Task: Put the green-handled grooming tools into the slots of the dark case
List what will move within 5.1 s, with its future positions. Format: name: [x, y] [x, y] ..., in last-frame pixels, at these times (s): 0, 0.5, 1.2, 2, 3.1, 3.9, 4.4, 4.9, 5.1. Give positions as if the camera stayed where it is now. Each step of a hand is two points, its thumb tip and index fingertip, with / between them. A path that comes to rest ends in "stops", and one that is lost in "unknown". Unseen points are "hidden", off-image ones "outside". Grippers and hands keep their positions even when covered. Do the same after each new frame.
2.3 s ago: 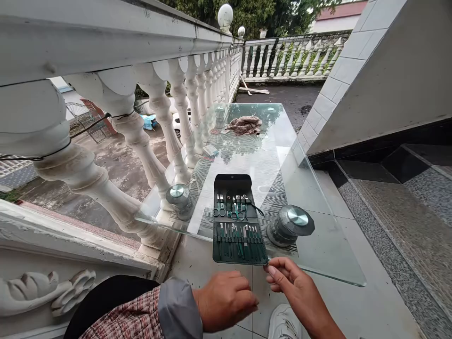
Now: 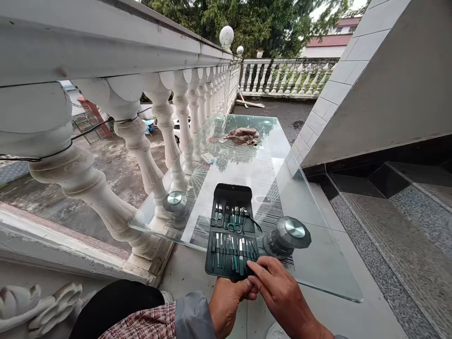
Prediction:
left hand: [259, 280]/[256, 275] [256, 279]/[254, 277] [256, 279]/[254, 274] [256, 281]/[256, 278] [258, 282]/[256, 281] [246, 269]/[245, 264] [248, 271]/[249, 268] [250, 274]/[249, 271] [251, 276]/[250, 273]
right hand: [258, 275]/[248, 263] [251, 272]/[250, 254] [257, 268]/[253, 260] [258, 270]/[256, 263] [262, 252]/[260, 258] [255, 243]/[253, 244] [251, 243]/[249, 245] [247, 235]/[246, 234] [243, 234]/[245, 239]

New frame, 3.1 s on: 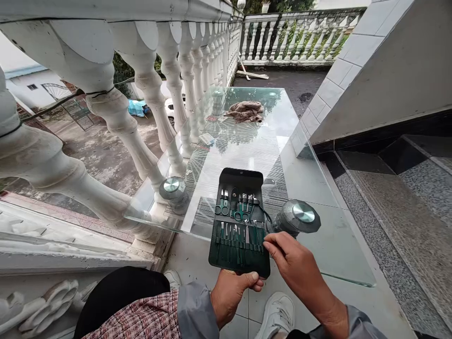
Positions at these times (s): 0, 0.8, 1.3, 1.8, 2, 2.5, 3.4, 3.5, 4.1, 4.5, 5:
bunch of green tools with nail file: [254, 241] [253, 236] [247, 238] [249, 239] [247, 239] [247, 236] [297, 226] [297, 225] stops
slim green-handled tool: hidden hidden hidden hidden hidden hidden [243, 240] [243, 240] [248, 235] [292, 224] [292, 221]
left hand: [264, 274]/[261, 270] [251, 260]/[249, 252] [254, 263]/[253, 257] [256, 266]/[253, 259] [256, 268]/[254, 261] [255, 266]/[253, 260] [254, 263]/[253, 260] [254, 263]/[253, 259] [253, 261]/[251, 258] [255, 263]/[253, 258] [239, 255]/[230, 239]
right hand: [268, 242]/[266, 247] [260, 231]/[258, 231] [255, 232]/[253, 233] [251, 223]/[250, 221] [247, 222]/[249, 227] [247, 218]/[252, 224] [292, 209]/[294, 212] [291, 208]/[292, 206] [256, 220]/[260, 230] [292, 208]/[298, 220] [252, 228]/[250, 231]

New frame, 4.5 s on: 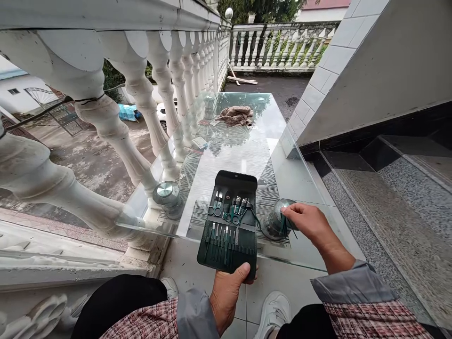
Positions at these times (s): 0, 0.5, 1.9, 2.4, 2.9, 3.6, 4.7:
bunch of slim green-handled tools: [227, 246] [227, 246] [226, 242] [233, 232] [235, 229] [282, 225] [271, 224]
left hand: [249, 263]/[248, 258] [233, 256]/[224, 242] [219, 252]/[235, 256] [222, 251]/[244, 261] [225, 250]/[243, 261] [227, 249]/[240, 255] [220, 249]/[227, 257]
right hand: [282, 208]/[288, 219] [245, 229]/[243, 232] [229, 229]/[230, 232] [233, 217]/[236, 220] [234, 211]/[239, 214] [278, 208]/[280, 211] [223, 222]/[221, 226]

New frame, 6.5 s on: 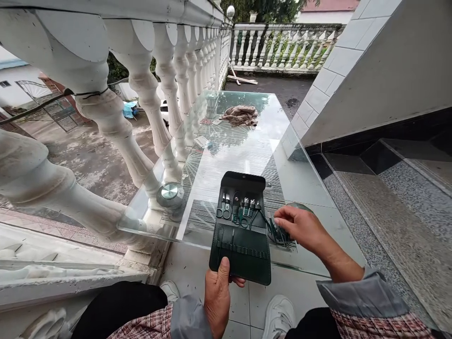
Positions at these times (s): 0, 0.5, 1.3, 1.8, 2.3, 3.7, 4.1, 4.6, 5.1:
thin green-handled pick: [218, 243] [218, 243] [218, 243] [218, 243] [223, 245] [280, 225] stops
left hand: [226, 255]/[241, 270] [227, 256]/[242, 272] [228, 257]/[241, 272] [227, 258]/[236, 266] [230, 256]/[240, 270] [226, 254]/[234, 264] stops
right hand: [276, 219]/[277, 223] [280, 221]/[276, 222] [265, 206]/[266, 215] [276, 211]/[278, 216] [224, 228]/[229, 239] [286, 212]/[292, 223] [281, 210]/[287, 222] [275, 223]/[271, 225] [305, 218]/[300, 219]

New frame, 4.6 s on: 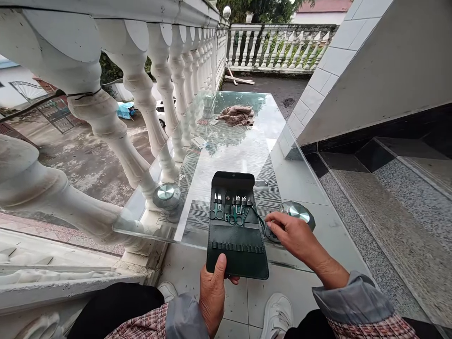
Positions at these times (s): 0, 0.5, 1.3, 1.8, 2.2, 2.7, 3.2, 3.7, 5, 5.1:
green-handled cuticle nippers: [251, 212] [251, 212] [251, 212] [251, 212] [251, 212] [254, 208] [252, 211] [288, 190] stops
left hand: [223, 253]/[229, 263] [224, 253]/[229, 262] [224, 253]/[228, 259] [224, 253]/[230, 265] [228, 256]/[235, 259] [272, 286]/[272, 267] [257, 271]/[260, 249] [255, 268]/[260, 248] [254, 280]/[255, 259] [254, 283]/[255, 261]
right hand: [271, 222]/[266, 225] [300, 217]/[295, 218] [275, 226]/[267, 223] [308, 217]/[303, 217] [290, 215]/[285, 213] [260, 210]/[260, 214] [261, 213]/[256, 215] [295, 196]/[290, 195] [244, 199]/[242, 200] [246, 200]/[242, 201]

